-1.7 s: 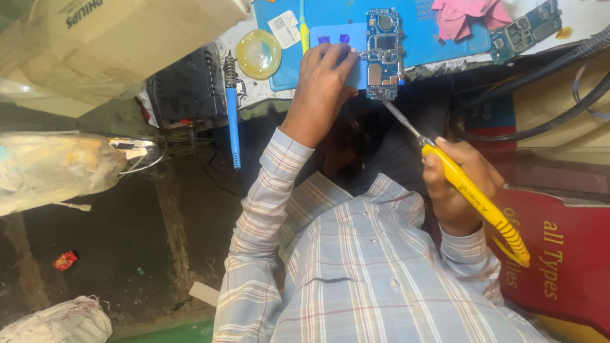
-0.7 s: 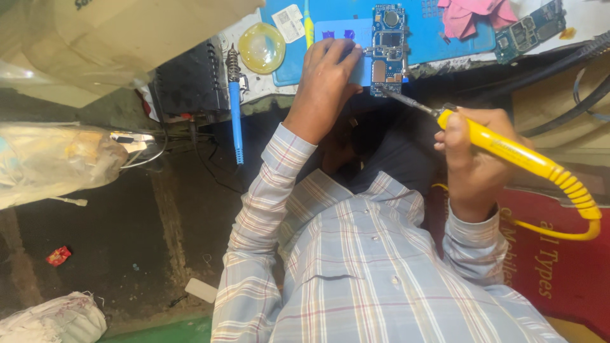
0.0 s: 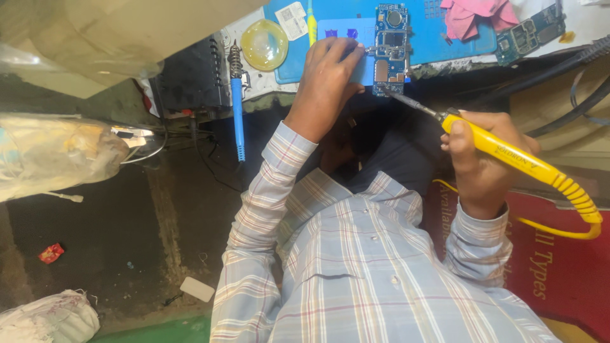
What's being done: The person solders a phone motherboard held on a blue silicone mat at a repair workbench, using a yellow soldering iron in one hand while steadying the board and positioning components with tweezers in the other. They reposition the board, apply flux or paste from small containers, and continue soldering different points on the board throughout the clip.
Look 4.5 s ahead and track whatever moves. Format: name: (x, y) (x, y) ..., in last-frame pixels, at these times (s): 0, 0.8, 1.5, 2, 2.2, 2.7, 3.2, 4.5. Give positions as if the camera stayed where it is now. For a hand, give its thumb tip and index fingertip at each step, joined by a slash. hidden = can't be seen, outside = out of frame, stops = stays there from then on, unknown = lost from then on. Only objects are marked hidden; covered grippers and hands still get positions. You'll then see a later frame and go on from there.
yellow soldering iron: (496, 148) (473, 179) (449, 198) (457, 188) (448, 188) (450, 186) (448, 190) (440, 201)
left hand: (355, 89)/(362, 46) (343, 113)/(351, 74) (330, 119)/(340, 82) (327, 120)/(338, 82) (328, 117)/(338, 80) (323, 119)/(336, 82) (319, 120)/(332, 83) (329, 128)/(339, 94)
right hand: (460, 122)/(460, 122) (429, 159)/(442, 151) (406, 175)/(417, 166) (414, 165)/(422, 155) (405, 164)/(419, 155) (407, 164)/(421, 152) (408, 168)/(417, 159) (400, 176)/(416, 170)

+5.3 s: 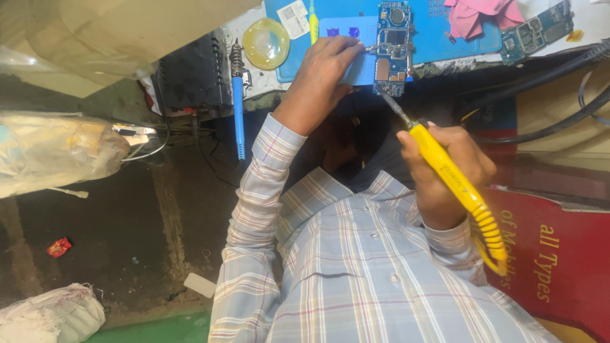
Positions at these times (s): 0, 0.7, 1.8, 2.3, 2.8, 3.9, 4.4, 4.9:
yellow soldering iron: (446, 171) (495, 157) (497, 150) (501, 162) (505, 168) (491, 167) (536, 188) (556, 151)
left hand: (347, 89)/(362, 48) (357, 83)/(373, 41) (363, 84)/(378, 38) (391, 82)/(389, 47) (398, 81)/(388, 65) (383, 84)/(385, 58) (390, 97)/(391, 54) (406, 92)/(403, 42)
right hand: (403, 136)/(427, 137) (463, 129)/(470, 128) (452, 115)/(465, 113) (459, 129)/(476, 123) (461, 134)/(479, 128) (452, 136)/(469, 130) (521, 169)/(529, 158) (544, 142)/(561, 127)

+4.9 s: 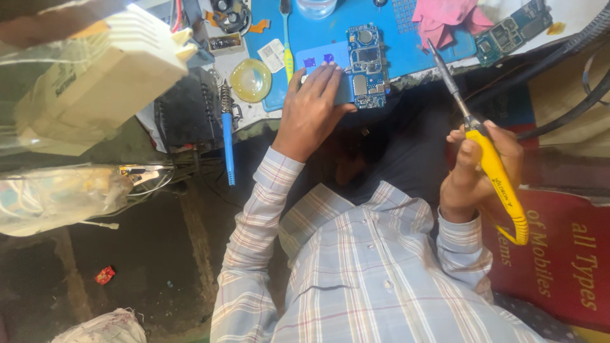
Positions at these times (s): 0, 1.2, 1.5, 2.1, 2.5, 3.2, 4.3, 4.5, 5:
yellow soldering iron: (484, 151) (440, 36) (450, 23) (450, 22) (449, 22) (432, 18) (433, 32) (433, 34) (435, 37)
left hand: (352, 109)/(338, 68) (315, 85)/(314, 76) (321, 75)/(318, 72) (326, 69)/(325, 57) (314, 73)/(320, 66) (326, 62)/(327, 61) (329, 77)/(335, 61) (325, 82)/(335, 62) (335, 76)/(337, 53)
right hand: (469, 144)/(488, 128) (423, 12)/outside outside outside outside outside (417, 6)/(422, 6) (416, 6)/(423, 7) (420, 10)/(427, 11)

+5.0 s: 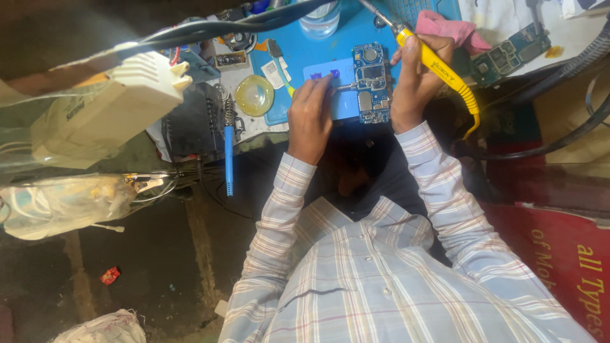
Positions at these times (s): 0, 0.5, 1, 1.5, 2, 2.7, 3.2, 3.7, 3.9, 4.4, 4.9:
yellow soldering iron: (427, 59) (428, 60) (427, 65) (432, 66) (433, 70) (425, 66) (427, 57) (426, 61) (426, 63) (424, 64) (419, 64)
green and light blue toothbrush: (283, 73) (283, 73) (283, 73) (315, 141) (313, 142) (313, 143) (312, 129) (312, 133) (310, 137) (309, 138) (320, 141)
left hand: (331, 94)/(332, 72) (329, 93)/(330, 82) (333, 96)/(327, 91) (318, 98)/(308, 89) (316, 107)/(313, 100) (320, 103)/(318, 94) (318, 105)/(312, 92) (316, 104)/(314, 98) (322, 100)/(306, 95) (316, 107)/(312, 97) (331, 100)/(329, 92)
right hand: (412, 34)/(419, 34) (411, 36)/(420, 33) (409, 40)/(419, 39) (416, 40)/(424, 40) (415, 44)/(426, 42) (409, 43)/(418, 41) (413, 41)/(420, 40) (413, 41)/(422, 40) (412, 39)/(420, 39) (409, 42)/(418, 42) (401, 45)/(411, 43)

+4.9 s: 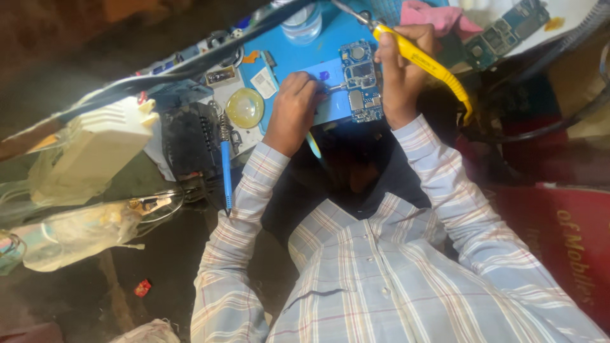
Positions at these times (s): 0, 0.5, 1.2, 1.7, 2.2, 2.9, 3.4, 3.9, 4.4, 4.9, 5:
yellow soldering iron: (405, 50) (409, 61) (406, 63) (416, 69) (414, 64) (454, 129) (364, 159) (282, 132) (287, 98) (297, 88) (298, 86)
green and light blue toothbrush: (311, 140) (283, 123) (312, 180) (312, 180) (312, 180) (312, 180) hidden hidden hidden hidden hidden
left hand: (322, 98)/(319, 90) (323, 110)/(326, 92) (316, 107)/(320, 88) (316, 110)/(323, 93) (301, 112)/(307, 98) (396, 178)/(391, 148) (364, 165)/(363, 148) (296, 123)/(284, 113) (295, 99)/(284, 96) (304, 95)/(292, 90) (304, 97)/(292, 91)
right hand: (384, 33)/(395, 30) (387, 41)/(398, 40) (385, 40)/(395, 38) (393, 41)/(403, 39) (395, 36)/(409, 34) (473, 140)/(455, 120) (367, 202)/(355, 182) (302, 117)/(294, 97) (303, 96)/(303, 82) (315, 92)/(318, 78) (318, 91)/(322, 76)

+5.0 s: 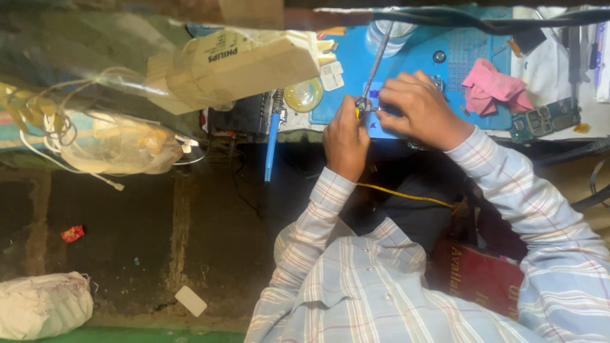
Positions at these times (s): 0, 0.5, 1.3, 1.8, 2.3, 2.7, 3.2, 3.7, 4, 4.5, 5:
yellow soldering iron: (361, 106) (363, 106) (361, 113) (356, 117) (430, 216) (462, 263) (479, 277) (472, 217) (455, 226) (462, 238) (465, 209)
left hand: (361, 117)/(354, 108) (366, 113)/(361, 103) (366, 119)/(359, 114) (364, 123)/(356, 112) (433, 230)/(438, 212) (483, 296)/(454, 247) (394, 189)/(381, 156) (368, 169)/(358, 120) (388, 164)/(371, 117) (379, 156)/(356, 113) (363, 143)/(351, 113)
right hand: (378, 117)/(388, 106) (388, 115)/(392, 106) (379, 118)/(394, 114) (409, 134)/(419, 120) (413, 246)/(380, 223) (429, 253)/(440, 239) (485, 296)/(499, 267) (464, 217)/(478, 205) (446, 224)/(462, 214) (447, 234)/(463, 215) (452, 203)/(469, 195)

